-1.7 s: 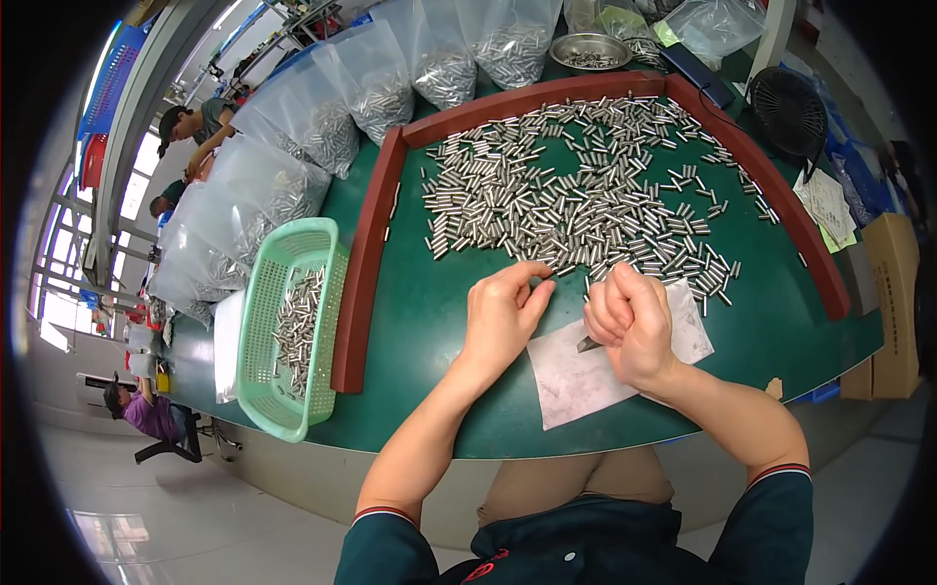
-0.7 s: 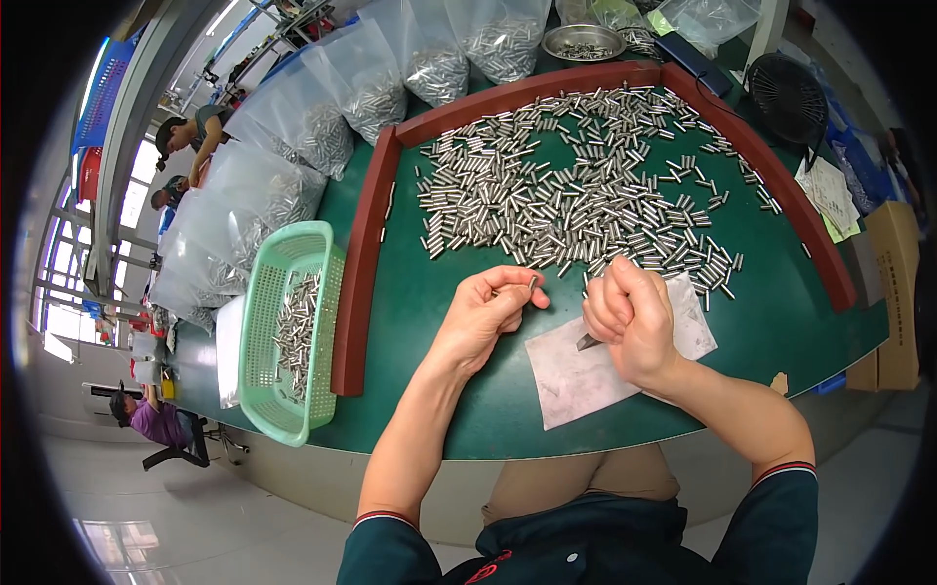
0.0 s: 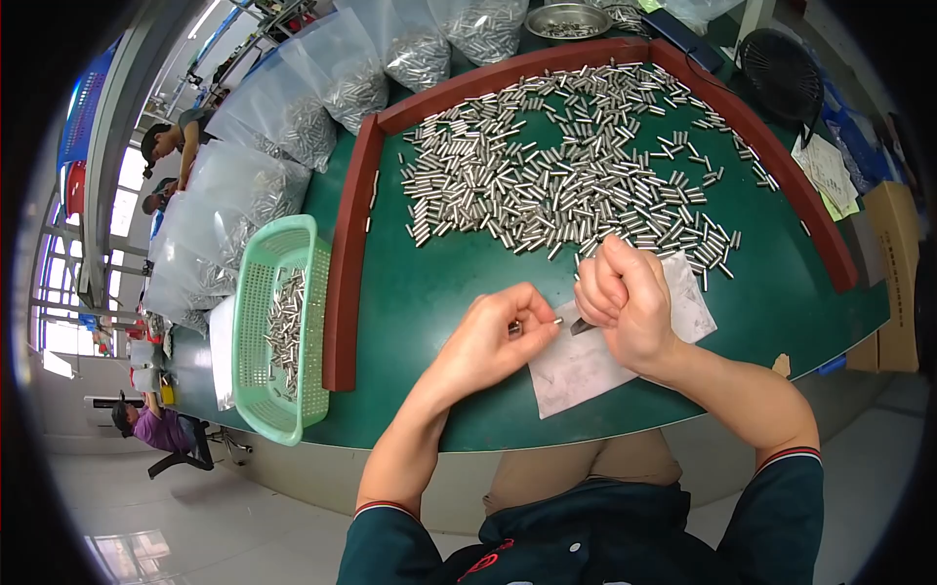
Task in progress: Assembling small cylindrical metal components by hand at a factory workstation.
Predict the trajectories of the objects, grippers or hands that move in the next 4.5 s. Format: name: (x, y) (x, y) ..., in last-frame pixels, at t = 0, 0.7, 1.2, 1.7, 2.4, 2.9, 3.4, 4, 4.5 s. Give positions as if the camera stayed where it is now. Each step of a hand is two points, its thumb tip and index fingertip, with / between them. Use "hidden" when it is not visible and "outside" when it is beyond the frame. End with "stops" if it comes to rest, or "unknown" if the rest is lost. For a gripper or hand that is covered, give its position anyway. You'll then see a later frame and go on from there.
small steel pin: (555, 322) (559, 334) (560, 334) (556, 333) (533, 295) hidden hidden hidden hidden
small steel pin: hidden hidden hidden hidden (523, 250) (523, 250) (526, 258) (556, 319) (550, 302)
left hand: (548, 328)/(537, 326) (549, 342)/(535, 340) (550, 342)/(534, 343) (550, 336)/(534, 336) (526, 291)/(543, 285) (498, 249)/(497, 273) (518, 267)/(511, 264) (540, 324)/(534, 323) (542, 308)/(533, 308)
right hand: (606, 239)/(623, 300) (608, 253)/(623, 313) (609, 254)/(621, 318) (579, 287)/(586, 332) (605, 246)/(619, 307) (605, 244)/(619, 305) (604, 241)/(619, 301) (616, 249)/(622, 313) (615, 245)/(621, 308)

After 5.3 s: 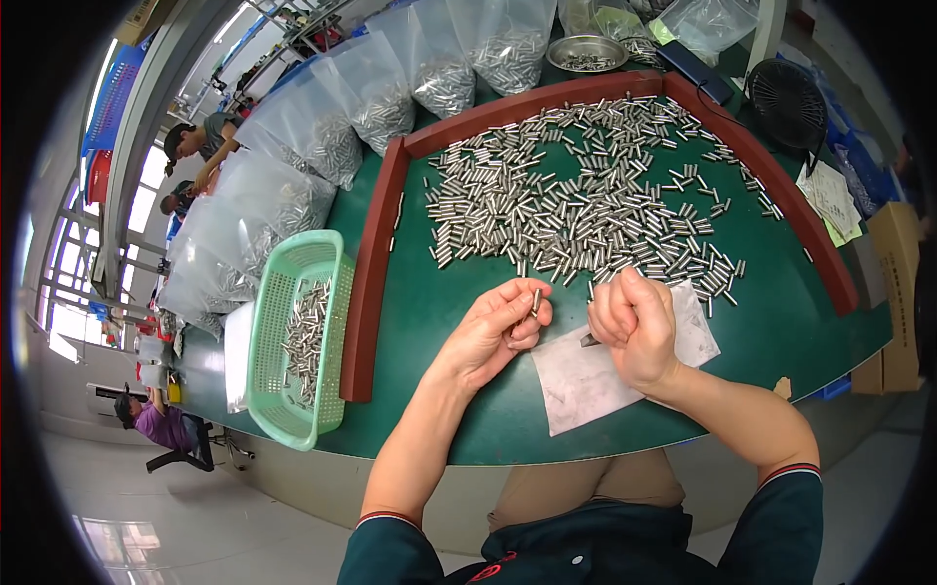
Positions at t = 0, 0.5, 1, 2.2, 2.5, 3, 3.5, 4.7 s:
small steel pin: (523, 269) (523, 269) (522, 269) (540, 297) (565, 350) (568, 351) (568, 352) (537, 311)
left hand: (530, 293)/(544, 293) (476, 256)/(486, 297) (522, 276)/(508, 280) (530, 296)/(541, 297) (561, 358)/(547, 351) (559, 359)/(546, 357) (559, 359)/(546, 359) (528, 289)/(546, 301)

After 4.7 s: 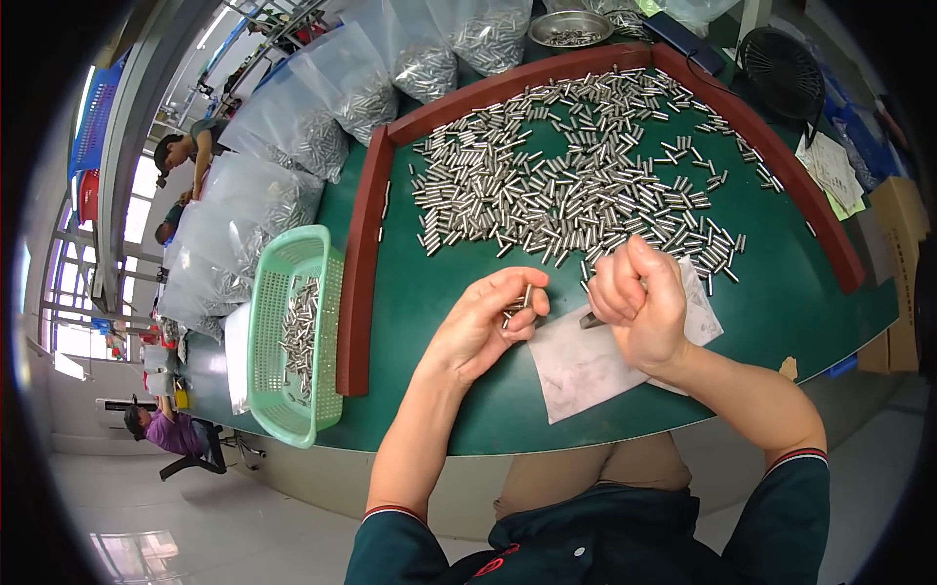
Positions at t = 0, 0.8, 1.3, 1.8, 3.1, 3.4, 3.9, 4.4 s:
small steel pin: hidden (544, 288) (529, 279) (531, 283) (564, 337) (565, 337) (566, 333) (531, 296)
left hand: (517, 273)/(537, 284) (534, 294)/(528, 288) (520, 280)/(533, 278) (520, 281)/(536, 282) (559, 348)/(540, 345) (559, 347)/(540, 344) (560, 341)/(540, 340) (522, 290)/(534, 290)
right hand: (634, 240)/(639, 303) (632, 228)/(638, 290) (611, 245)/(629, 306) unknown

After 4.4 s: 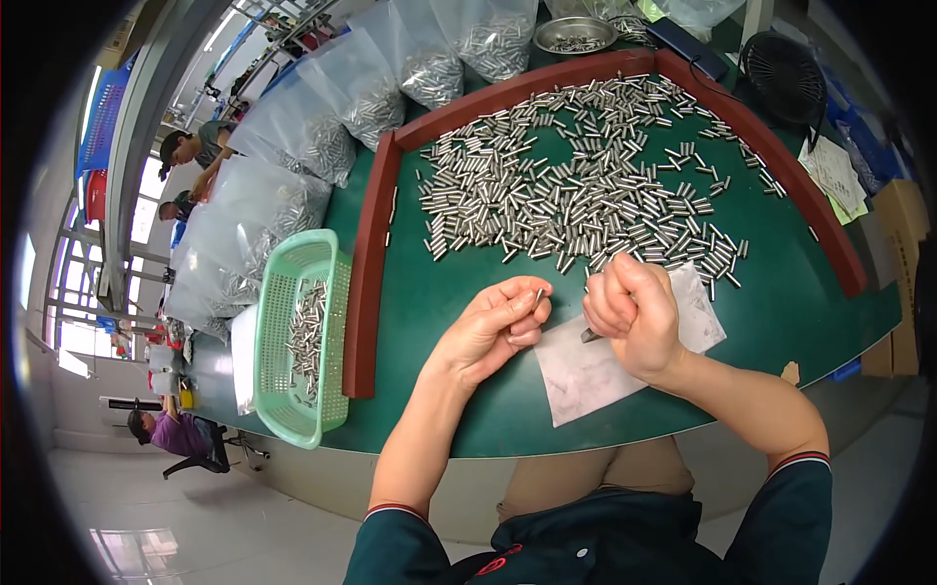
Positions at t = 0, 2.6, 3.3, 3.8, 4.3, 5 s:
small steel pin: hidden hidden (533, 282) (531, 281) (534, 286) (570, 339)
left hand: (528, 294)/(540, 294) (518, 279)/(530, 285) (521, 286)/(517, 279) (520, 286)/(529, 282) (525, 291)/(536, 289) (563, 345)/(547, 343)

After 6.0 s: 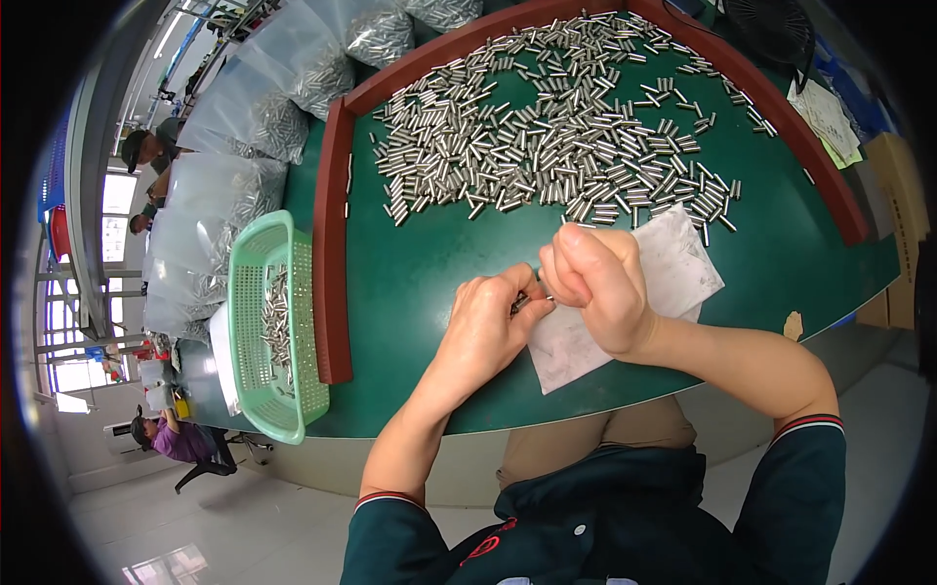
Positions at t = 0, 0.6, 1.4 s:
metal deburring blade: (570, 290) (579, 281) (599, 237)
small steel pin: (550, 298) (520, 263) hidden
left hand: (544, 303)/(528, 300) (511, 262)/(516, 263) (539, 229)/(529, 239)
right hand: (570, 227)/(588, 290) (622, 177)/(634, 248) (644, 142)/(648, 212)

